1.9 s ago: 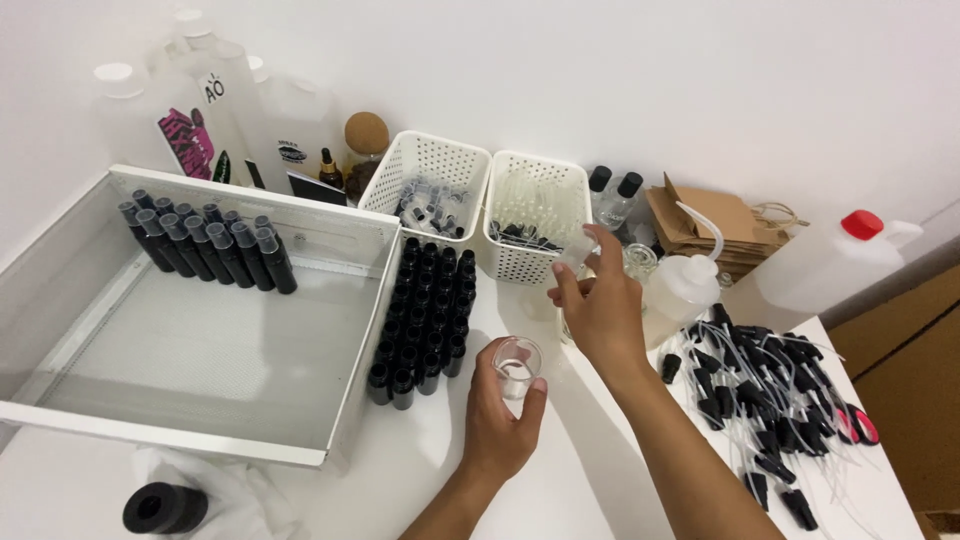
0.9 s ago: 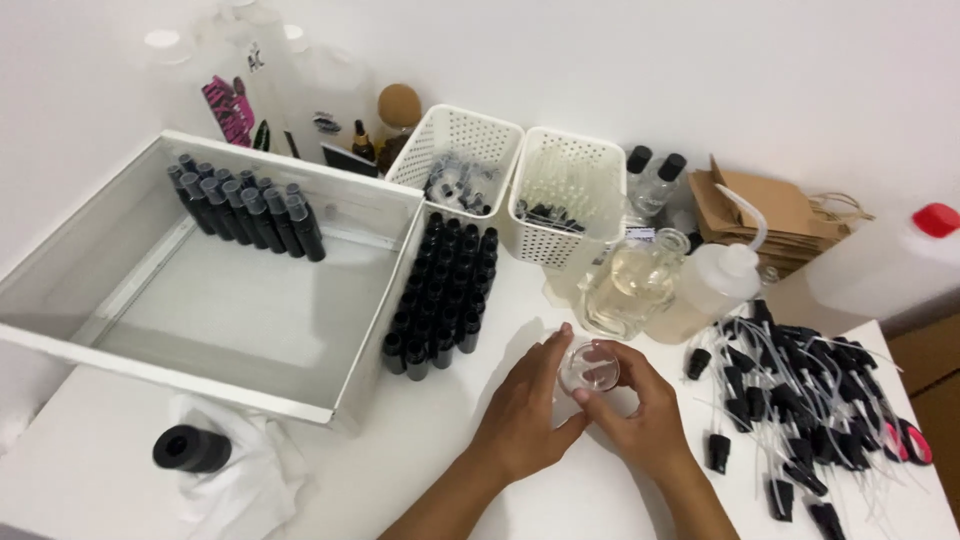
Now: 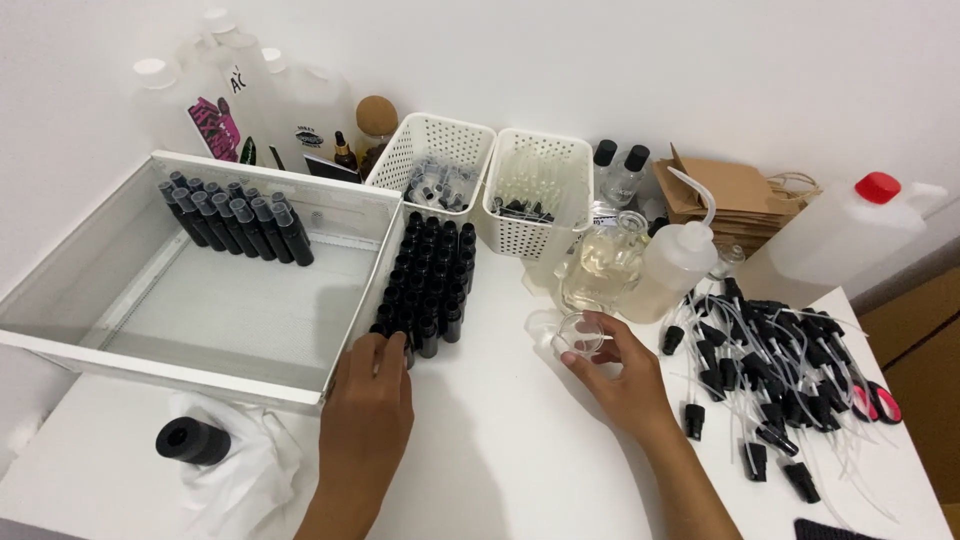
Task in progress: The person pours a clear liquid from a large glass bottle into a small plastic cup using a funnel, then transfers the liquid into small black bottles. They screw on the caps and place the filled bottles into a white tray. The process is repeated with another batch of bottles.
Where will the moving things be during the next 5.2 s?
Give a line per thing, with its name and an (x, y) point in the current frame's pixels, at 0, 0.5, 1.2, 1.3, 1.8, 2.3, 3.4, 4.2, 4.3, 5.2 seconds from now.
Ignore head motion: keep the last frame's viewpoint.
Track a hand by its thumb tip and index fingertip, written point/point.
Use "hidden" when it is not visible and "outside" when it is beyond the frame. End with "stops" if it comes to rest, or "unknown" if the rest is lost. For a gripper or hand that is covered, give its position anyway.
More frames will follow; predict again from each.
small clear beaker: (579, 337) (580, 338) (583, 334) (581, 336) (580, 333) (580, 335) (587, 332) (590, 306) (586, 303) (573, 294)
small black bottle: (402, 353) (412, 375) (534, 332) (522, 326) (506, 326) (514, 321) (533, 321) stops
left hand: (394, 362)/(398, 336) (408, 381)/(406, 377) (542, 333)/(541, 320) (526, 323)/(531, 315) (504, 329)/(516, 307) (515, 325)/(513, 296) (529, 325)/(531, 298) stops
right hand: (568, 357)/(585, 317) (567, 359)/(584, 317) (570, 353)/(590, 311) (569, 356)/(587, 316) (569, 353)/(588, 315) (566, 355)/(585, 318) (574, 349)/(595, 310) (577, 326)/(599, 276) (577, 321)/(591, 273) (572, 310)/(573, 268)

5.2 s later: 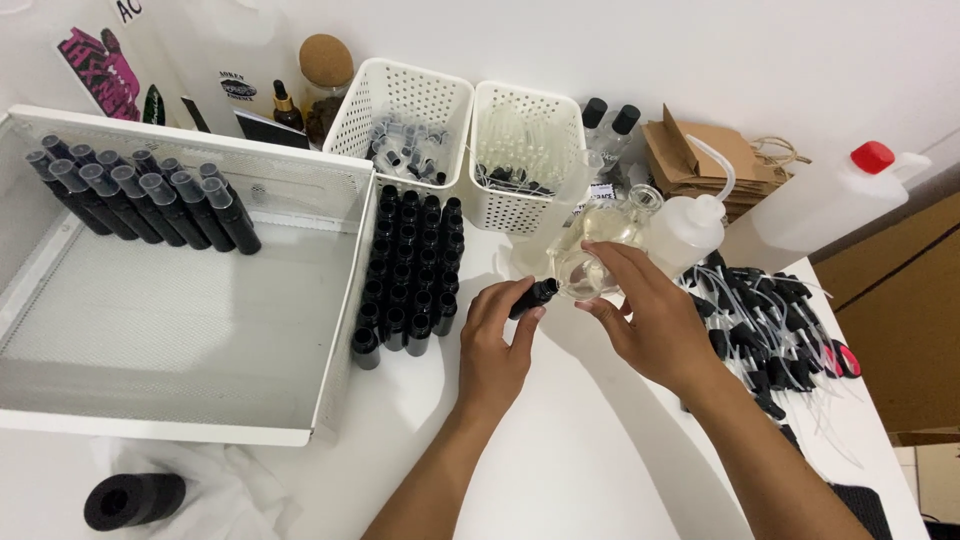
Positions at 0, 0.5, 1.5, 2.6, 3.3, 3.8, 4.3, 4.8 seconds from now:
small clear beaker: (586, 279) (583, 275) (579, 271) (570, 271) stops
right hand: (585, 297)/(587, 250) (586, 298)/(587, 248) (584, 300)/(579, 246) (580, 296)/(570, 240) (582, 297)/(571, 243) (578, 294)/(566, 240) stops

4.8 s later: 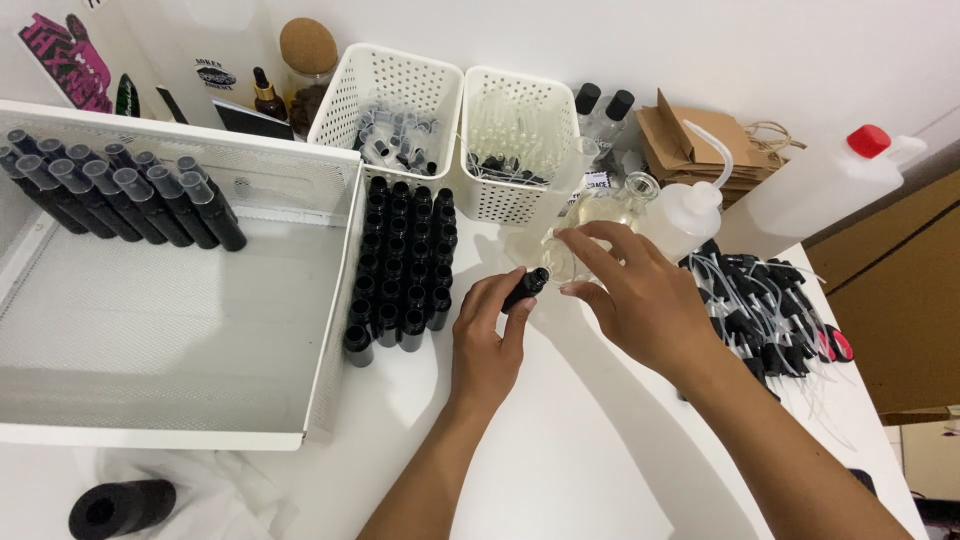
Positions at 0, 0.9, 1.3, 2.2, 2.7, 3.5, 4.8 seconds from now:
small clear beaker: (562, 261) (561, 261) (560, 260) (557, 261) (554, 259) (553, 262) (590, 260)
right hand: (571, 285)/(558, 232) (571, 287)/(555, 233) (570, 287)/(557, 234) (567, 286)/(550, 235) (566, 284)/(549, 236) (571, 281)/(540, 237) (594, 280)/(587, 234)

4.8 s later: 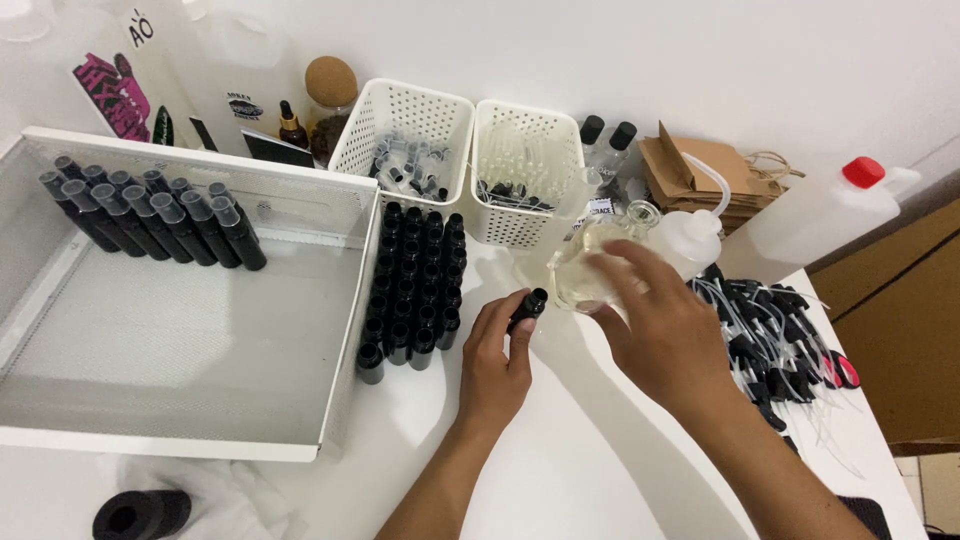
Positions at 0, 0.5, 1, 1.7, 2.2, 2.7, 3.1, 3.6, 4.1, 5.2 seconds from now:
small clear beaker: (593, 283) (598, 375) stops
black spray nozzle with tube: hidden (699, 405) (699, 405) (855, 347) (684, 315) (609, 303) (575, 304) (561, 299) (562, 304) (552, 298)
left hand: (525, 315)/(526, 289) (529, 319)/(524, 293) (531, 325)/(520, 295) (532, 324)/(528, 297) (537, 325)/(530, 297) (540, 328)/(541, 299) (537, 332)/(544, 306) (525, 331)/(531, 307) (540, 333)/(538, 307) (526, 324)/(530, 304)
right hand: (597, 304)/(590, 259) (589, 399)/(602, 356) (706, 378)/(701, 368) (834, 349)/(863, 333) (684, 321)/(676, 302) (615, 316)/(598, 291) (579, 313)/(566, 295) (542, 301)/(565, 316) (529, 299)/(591, 338) (548, 313)/(531, 302)

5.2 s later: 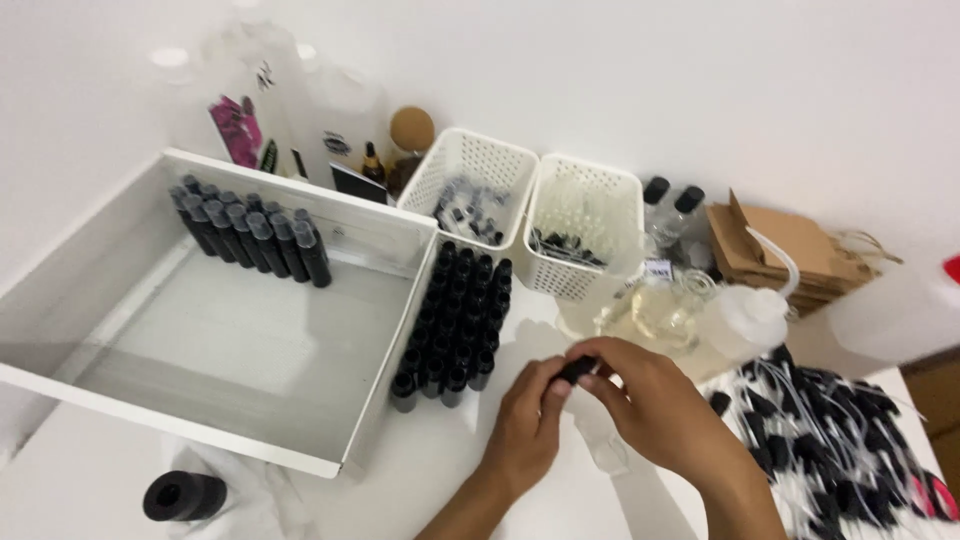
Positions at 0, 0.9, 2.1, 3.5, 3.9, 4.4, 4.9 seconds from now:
small black bottle: (571, 372) (609, 365) (642, 383) (663, 271) (669, 298) (650, 356) (668, 374)
black spray nozzle with tube: (590, 361) (640, 338) (673, 323) (722, 273) (724, 268) (624, 285) hidden
small clear plastic cap: hidden hidden hidden hidden hidden (588, 229) (656, 309)
left hand: (560, 383)/(568, 362) (614, 358)/(617, 345) (645, 372)/(663, 363) (477, 212)/(480, 203) (479, 183)/(485, 177) (587, 225)/(575, 200) (646, 332)/(649, 295)
right hand: (583, 376)/(568, 362) (625, 345)/(634, 338) (673, 348)/(622, 304) (702, 279)/(693, 253) (714, 282)/(692, 253) (644, 293)/(602, 284) (654, 294)/(598, 317)

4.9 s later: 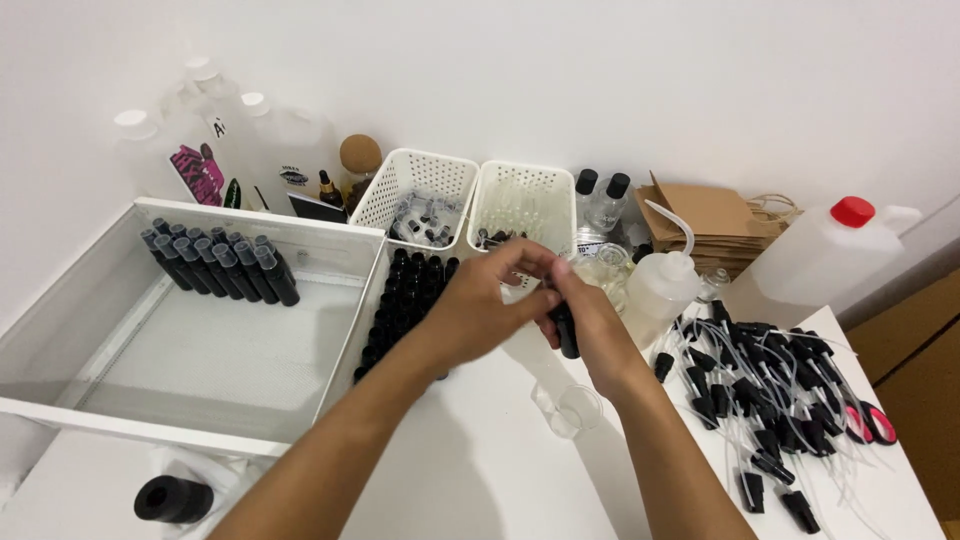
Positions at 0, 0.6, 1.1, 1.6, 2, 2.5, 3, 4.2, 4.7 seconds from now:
clear graduated cylinder: (526, 277) (526, 277) (526, 277) (526, 277) (526, 277) (526, 277) (542, 282) (538, 311) (532, 310)
small black bottle: (564, 326) (516, 303) (303, 262) (298, 278) (300, 279) (298, 271) stops
small clear plastic cap: (549, 274) (508, 258) (292, 226) hidden hidden hidden (282, 247) stops
large clear glass bottle: (600, 274) (600, 274) (600, 274) (600, 274) (600, 274) (600, 274) (600, 274) (581, 305) (558, 310)
left hand: (558, 299)/(558, 268) (512, 266)/(521, 240) (295, 238)/(303, 227) (286, 250)/(289, 237) (284, 249)/(288, 236) (304, 237)/(302, 217) (538, 311)/(527, 261) (522, 354)/(516, 335) (515, 360)/(503, 326)
right hand: (566, 268)/(526, 295) (588, 271)/(532, 263) (603, 250)/(555, 260) (587, 256)/(547, 262) (601, 251)/(561, 256) (684, 238)/(636, 234) (625, 272)/(650, 230) (577, 344)/(617, 268) (554, 340)/(601, 279)

